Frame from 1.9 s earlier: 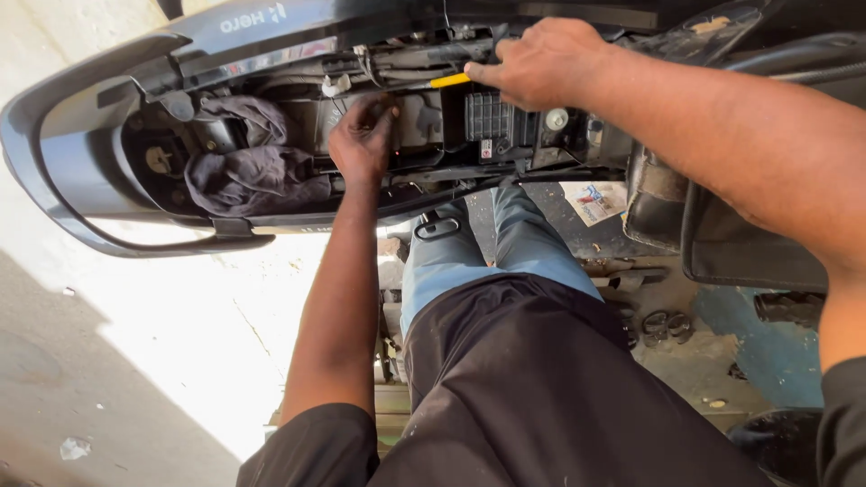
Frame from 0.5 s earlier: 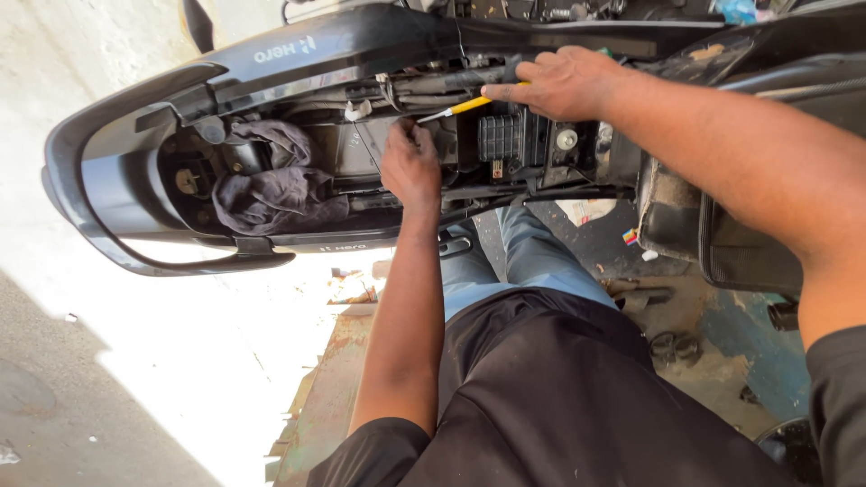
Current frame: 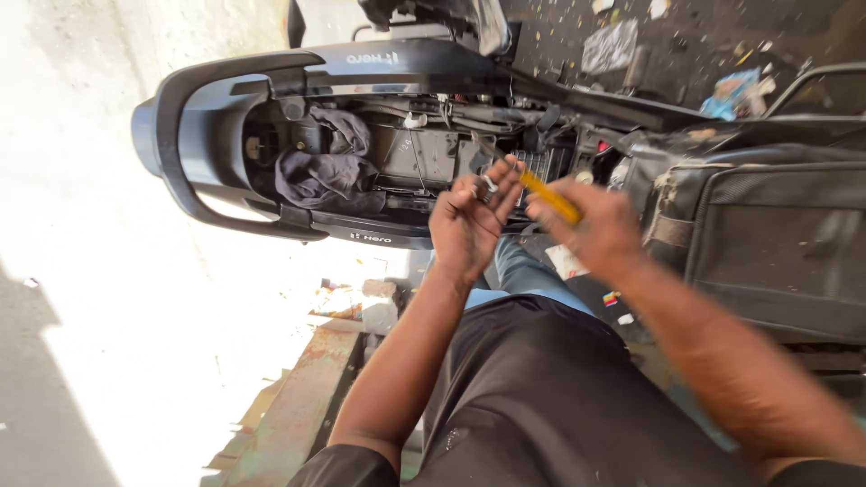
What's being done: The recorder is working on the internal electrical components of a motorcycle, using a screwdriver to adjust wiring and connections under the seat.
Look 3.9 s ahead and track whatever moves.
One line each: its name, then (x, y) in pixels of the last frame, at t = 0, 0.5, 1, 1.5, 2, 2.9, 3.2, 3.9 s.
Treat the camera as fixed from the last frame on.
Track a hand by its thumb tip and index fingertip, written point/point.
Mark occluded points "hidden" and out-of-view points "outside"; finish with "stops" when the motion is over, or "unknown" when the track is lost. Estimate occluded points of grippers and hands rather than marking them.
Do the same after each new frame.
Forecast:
yellow screwdriver with green handle: (552, 199) (536, 251) (535, 302) (607, 296) (608, 280) (536, 287) (514, 286) (516, 265)
small metal screw: (489, 184) (504, 247) (525, 275) (545, 300) (553, 290) hidden hidden hidden
left hand: (466, 187)/(473, 192) (482, 257)/(485, 259) (495, 278)/(503, 268) (526, 289)/(529, 281) (540, 294)/(539, 283) (523, 279)/(530, 277) (503, 272)/(516, 274) (484, 250)/(513, 236)
right hand: (532, 211)/(545, 195) (517, 261)/(519, 237) (523, 302)/(534, 294) (554, 312)/(559, 300) (561, 299)/(565, 287) (530, 285)/(532, 269) (515, 287)/(511, 272) (501, 269)/(511, 251)

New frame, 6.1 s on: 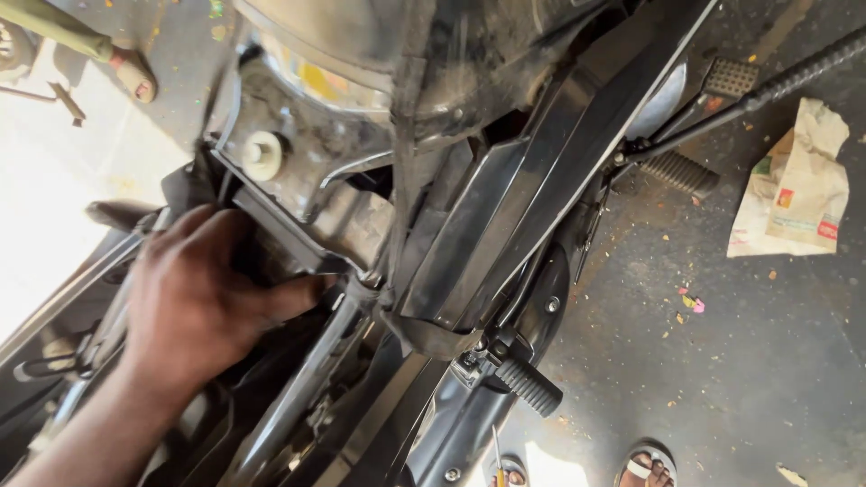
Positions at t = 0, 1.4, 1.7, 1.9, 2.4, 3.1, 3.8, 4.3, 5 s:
yellow screwdriver with green handle: hidden hidden outside outside outside outside outside outside (53, 328)
small metal screw: hidden hidden hidden outside (29, 477) outside (160, 470) (260, 345) (327, 246)
left hand: (320, 296)/(258, 254) (279, 331)/(249, 270) (312, 352)/(279, 283) (306, 368)/(271, 290) (283, 331)/(268, 302) outside (159, 473)/(168, 449) (255, 347)/(271, 342) (312, 257)/(352, 235)

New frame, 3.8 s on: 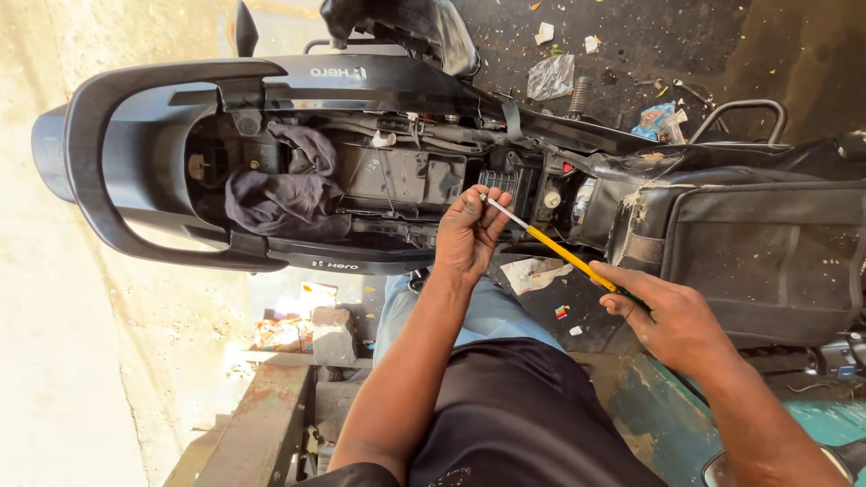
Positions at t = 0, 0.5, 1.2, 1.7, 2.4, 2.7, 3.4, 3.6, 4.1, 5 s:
yellow screwdriver with green handle: (571, 258) (583, 234) (571, 171) (569, 164) (558, 205) (572, 179) (558, 187) (542, 195) (544, 185) (565, 168)
small metal screw: (483, 198) (512, 186) (519, 161) (519, 164) (524, 161) hidden hidden hidden hidden hidden
left hand: (471, 192)/(485, 191) (507, 181)/(514, 188) (525, 168)/(524, 168) (527, 169)/(528, 172) (560, 194)/(573, 203) (563, 171)/(576, 178) (557, 160)/(569, 168) (558, 152)/(568, 164) (562, 145)/(579, 168) (515, 178)/(513, 177)
right hand: (606, 304)/(597, 261) (618, 280)/(604, 243) (609, 197)/(592, 175) (609, 184)/(585, 167) (565, 232)/(566, 208) (589, 197)/(576, 177) (579, 189)/(583, 174) (587, 215)/(576, 192) (585, 195)/(597, 178) (575, 167)/(593, 146)

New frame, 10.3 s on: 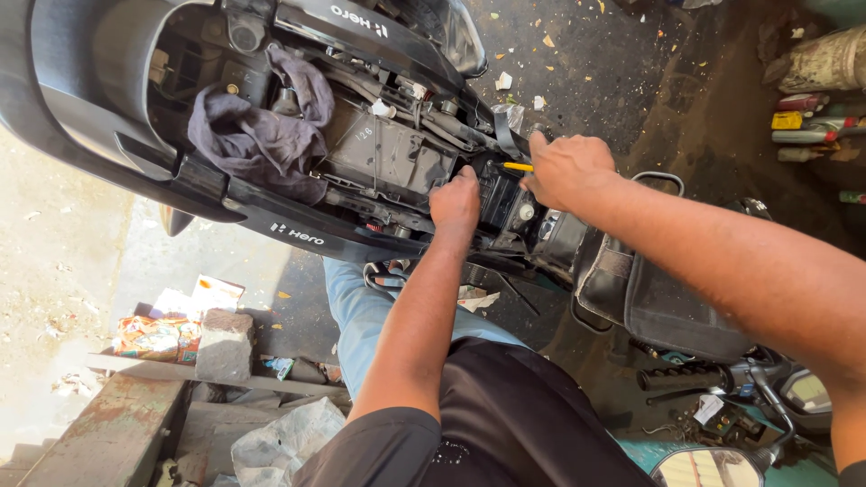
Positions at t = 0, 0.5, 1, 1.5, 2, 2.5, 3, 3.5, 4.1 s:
yellow screwdriver with green handle: (526, 168) (528, 167) (535, 166) (539, 161) (532, 168) (530, 161) (509, 233) (597, 312) (607, 324)
small metal screw: hidden hidden hidden hidden hidden hidden (394, 211) (499, 223) (546, 240)
left hand: (464, 185)/(461, 178) (465, 186)/(462, 178) (466, 186)/(464, 178) (465, 183)/(462, 177) (477, 188)/(463, 180) (395, 263)/(409, 253) (384, 204)/(392, 204) (486, 215)/(499, 211) (534, 236)/(543, 227)
right hand: (531, 180)/(547, 152) (541, 182)/(556, 158) (544, 177)/(568, 165) (556, 167)/(573, 145) (545, 172)/(564, 192) (540, 165)/(565, 172) (546, 274)/(549, 248) (638, 367)/(646, 328) (650, 378)/(640, 347)

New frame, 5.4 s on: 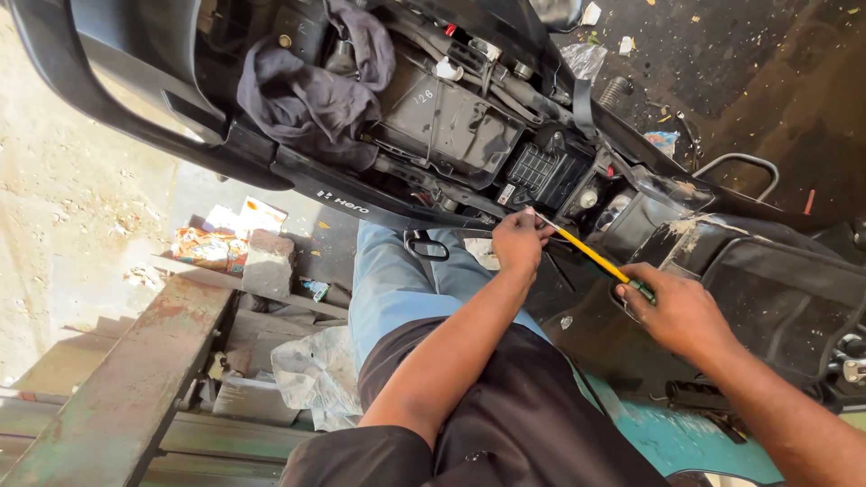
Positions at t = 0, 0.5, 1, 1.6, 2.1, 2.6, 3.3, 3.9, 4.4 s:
yellow screwdriver with green handle: (590, 253) (581, 228) (566, 239) (557, 248) (556, 249) (556, 244) (555, 243) (549, 239) (555, 232)
left hand: (530, 208)/(538, 215) (544, 215)/(537, 217) (555, 229)/(562, 231) (555, 235)/(554, 227) (558, 233)/(558, 228) (549, 222)/(558, 226) (556, 224)/(557, 226) (559, 231)/(561, 229) (559, 231)/(561, 228)
right hand: (619, 289)/(625, 270) (607, 251)/(611, 238) (582, 242)/(573, 257) (595, 266)/(601, 250) (572, 299)/(593, 262) (579, 278)/(593, 261) (571, 285)/(582, 263) (567, 250)/(576, 254) (577, 241)/(580, 250)

